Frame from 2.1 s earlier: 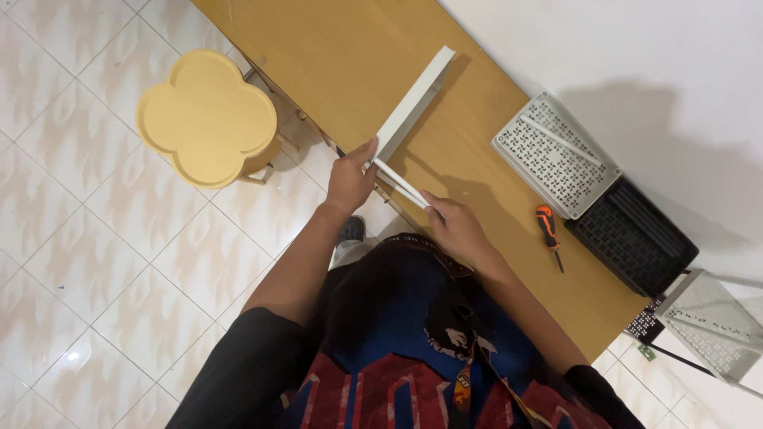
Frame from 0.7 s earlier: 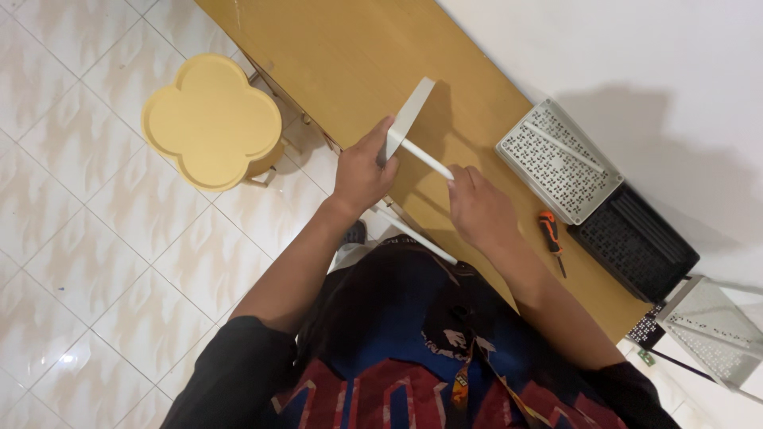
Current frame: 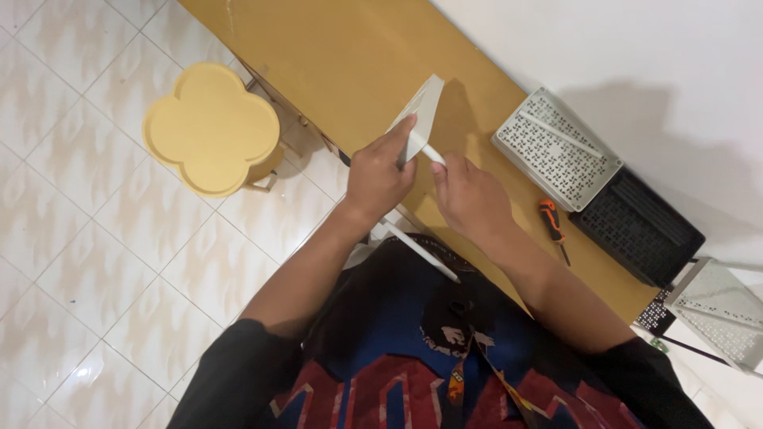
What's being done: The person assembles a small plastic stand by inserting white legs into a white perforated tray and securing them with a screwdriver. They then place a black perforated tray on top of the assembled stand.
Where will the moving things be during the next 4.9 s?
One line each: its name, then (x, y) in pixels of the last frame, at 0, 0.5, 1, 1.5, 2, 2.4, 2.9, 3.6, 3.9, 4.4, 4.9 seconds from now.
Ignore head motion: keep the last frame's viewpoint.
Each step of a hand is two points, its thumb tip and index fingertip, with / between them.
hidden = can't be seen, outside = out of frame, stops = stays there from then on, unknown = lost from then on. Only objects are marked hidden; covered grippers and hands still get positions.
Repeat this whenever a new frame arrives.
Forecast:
white perforated tray: (416, 122) (434, 125) (416, 125) (436, 111) (401, 129) (415, 126) (399, 120) (389, 116) stops
white plastic leg: (441, 161) (476, 204) (442, 174) (448, 182) (455, 229) (440, 219) (419, 201) (412, 190) stops
left hand: (412, 155)/(412, 114) (416, 165)/(425, 125) (403, 146)/(403, 116) (425, 188)/(415, 140) (403, 157)/(400, 129) (406, 179)/(399, 157) (386, 164)/(380, 147) (433, 226)/(431, 212) (472, 195)/(470, 183) (522, 198)/(527, 177) (528, 187)/(537, 160)
right hand: (433, 170)/(448, 176) (451, 161)/(462, 192) (434, 177)/(448, 180) (444, 188)/(456, 203) (414, 231)/(431, 226) (447, 227)/(448, 222) (463, 233)/(466, 224) (494, 222)/(495, 217) (534, 224)/(535, 220) (572, 187)/(572, 180) (557, 191)/(558, 184)

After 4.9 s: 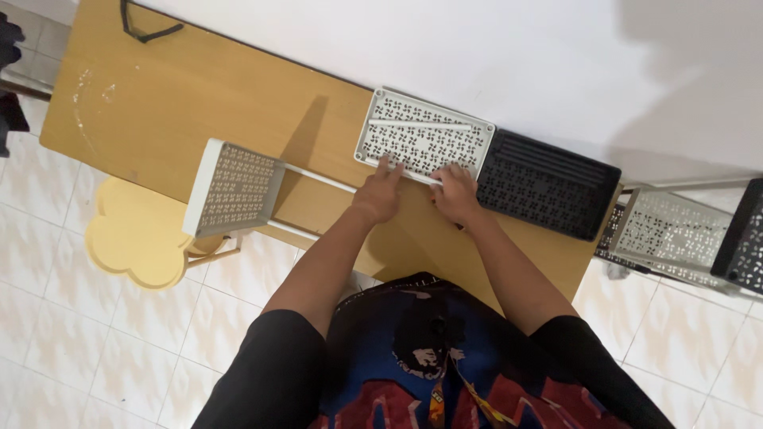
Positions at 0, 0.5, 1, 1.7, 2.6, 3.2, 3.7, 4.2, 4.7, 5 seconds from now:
white perforated tray: (236, 188) (236, 188) (236, 188) (236, 188) (243, 174) (258, 172) (269, 175) (249, 162) (264, 163) (227, 154)
white plastic leg: (298, 231) (298, 231) (298, 231) (298, 231) (307, 239) (310, 233) (320, 243) (307, 233) (306, 231) (288, 223)
white plastic leg: (414, 176) (376, 211) (288, 243) (280, 235) (282, 225) (293, 224) (315, 242) (286, 222) (283, 225) (258, 220)
left hand: (397, 196)/(399, 165) (343, 227)/(341, 209) (222, 250)/(214, 235) (192, 251)/(191, 242) (195, 244)/(176, 219) (207, 249)/(186, 224) (207, 248)/(186, 223) (194, 240)/(172, 220) (204, 237)/(184, 215) (172, 212)/(154, 194)
right hand: (433, 186)/(433, 178) (384, 229)/(384, 223) (297, 275)/(298, 273) (272, 276)/(270, 265) (271, 266)/(266, 253) (257, 258)/(277, 250) (250, 250)/(272, 263) (259, 258)/(283, 257) (267, 263)/(291, 270) (305, 267)/(318, 262)

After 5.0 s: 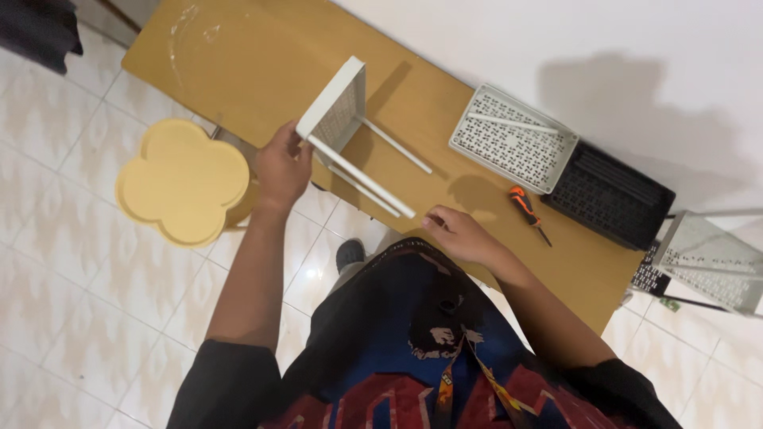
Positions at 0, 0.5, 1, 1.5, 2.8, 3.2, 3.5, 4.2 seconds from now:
white perforated tray: (334, 111) (332, 101) (325, 102) (325, 102) (325, 102) (325, 102) (325, 102) (373, 91)
white plastic leg: (361, 176) (344, 172) (327, 168) (327, 168) (327, 168) (327, 168) (327, 168) (370, 186)
white plastic leg: (514, 124) (514, 124) (514, 124) (514, 124) (514, 155) (468, 157) (432, 173) (431, 153)
left hand: (311, 142)/(302, 119) (309, 121)/(308, 81) (505, 197)/(501, 161) (508, 173)/(501, 152) (500, 177)/(504, 156) (471, 139)/(460, 114) (417, 137)/(418, 135) (380, 77)/(381, 47)
right hand: (423, 221)/(428, 222) (471, 222)/(473, 214) (516, 203)/(531, 179) (545, 173)/(551, 158) (544, 168)/(544, 166) (495, 185)/(491, 189) (458, 202)/(451, 200) (449, 190)/(450, 176)

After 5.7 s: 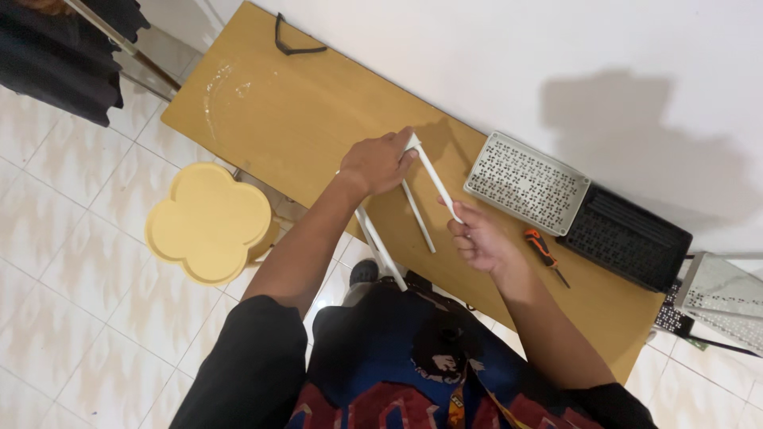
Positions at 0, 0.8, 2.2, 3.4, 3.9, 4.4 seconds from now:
white perforated tray: (396, 157) (400, 161) (376, 155) (411, 153) (403, 183) (427, 176)
white plastic leg: (370, 240) (381, 246) (392, 237) hidden hidden hidden
white plastic leg: (381, 249) (395, 256) (392, 250) (337, 246) hidden hidden
white plastic leg: (439, 186) (453, 192) (432, 172) (501, 220) hidden hidden
left hand: (410, 152)/(406, 134) (414, 150)/(409, 142) (390, 147)/(378, 125) (344, 170)/(342, 150) (329, 175)/(342, 175) (352, 189)/(366, 192)
right hand: (457, 208)/(441, 207) (455, 189)/(462, 213) (469, 209)/(467, 217) (521, 132)/(486, 132) (466, 216)/(476, 185) (486, 184)/(472, 192)

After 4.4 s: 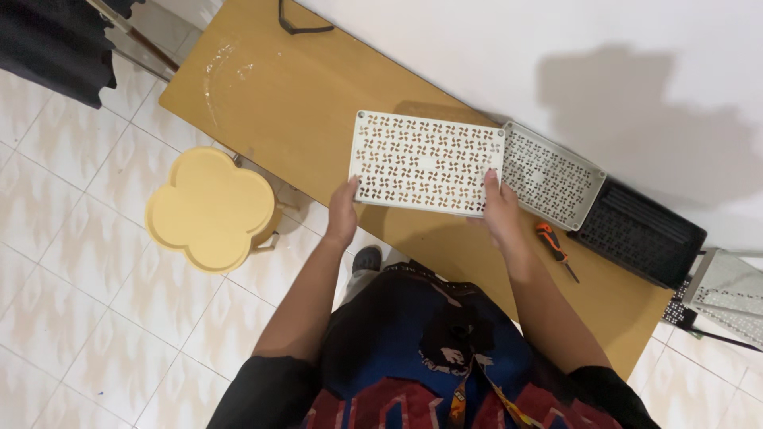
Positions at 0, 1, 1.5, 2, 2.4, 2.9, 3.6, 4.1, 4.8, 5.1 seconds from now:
white perforated tray: (427, 163) (419, 174) (424, 177) (422, 183) (417, 169) (425, 147) (409, 137) stops
white plastic leg: hidden hidden hidden hidden hidden hidden (349, 156) (332, 153) stops
orange and black screwdriver: (554, 247) (554, 247) (554, 247) (554, 247) (554, 247) (591, 251) (545, 211) (484, 194) (442, 231) (442, 224)
left hand: (351, 178)/(365, 181) (342, 173)/(359, 166) (353, 129)/(364, 138) (353, 124)/(356, 111) (383, 109)/(369, 92) (475, 219)/(455, 154) (444, 221)/(447, 153) stops
right hand: (490, 173)/(475, 181) (486, 171)/(486, 166) (489, 131)/(484, 137) (492, 136)/(483, 143) (495, 143)/(487, 142) (535, 217)/(540, 210) (522, 222)/(529, 207) (463, 198)/(476, 173) (457, 218)/(444, 198) (439, 204)/(456, 191)

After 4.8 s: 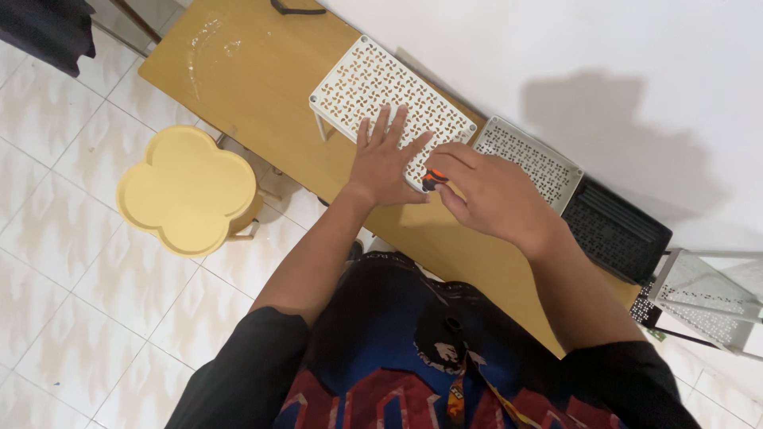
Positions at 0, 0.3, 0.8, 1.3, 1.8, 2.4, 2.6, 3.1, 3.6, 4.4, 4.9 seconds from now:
orange and black screwdriver: (435, 179) (436, 174) (437, 165) (443, 167) (436, 175) (444, 168) (439, 172) (441, 168) (438, 168) (438, 159) (436, 167)
right hand: (443, 189)/(431, 168) (425, 176)/(442, 165) (426, 170)/(448, 161) (437, 166)/(470, 157) (435, 185)/(445, 153) (432, 181)/(459, 160) (438, 182)/(440, 144) (432, 184)/(454, 162) (429, 181)/(443, 154) (432, 171)/(433, 132) (420, 171)/(423, 155)

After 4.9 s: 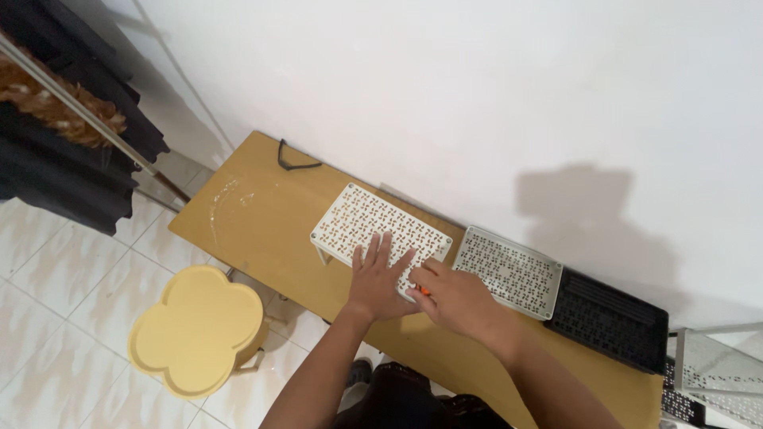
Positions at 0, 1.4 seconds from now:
orange and black screwdriver: (423, 290) (452, 284)
right hand: (410, 294)/(412, 279) (441, 296)/(433, 287)

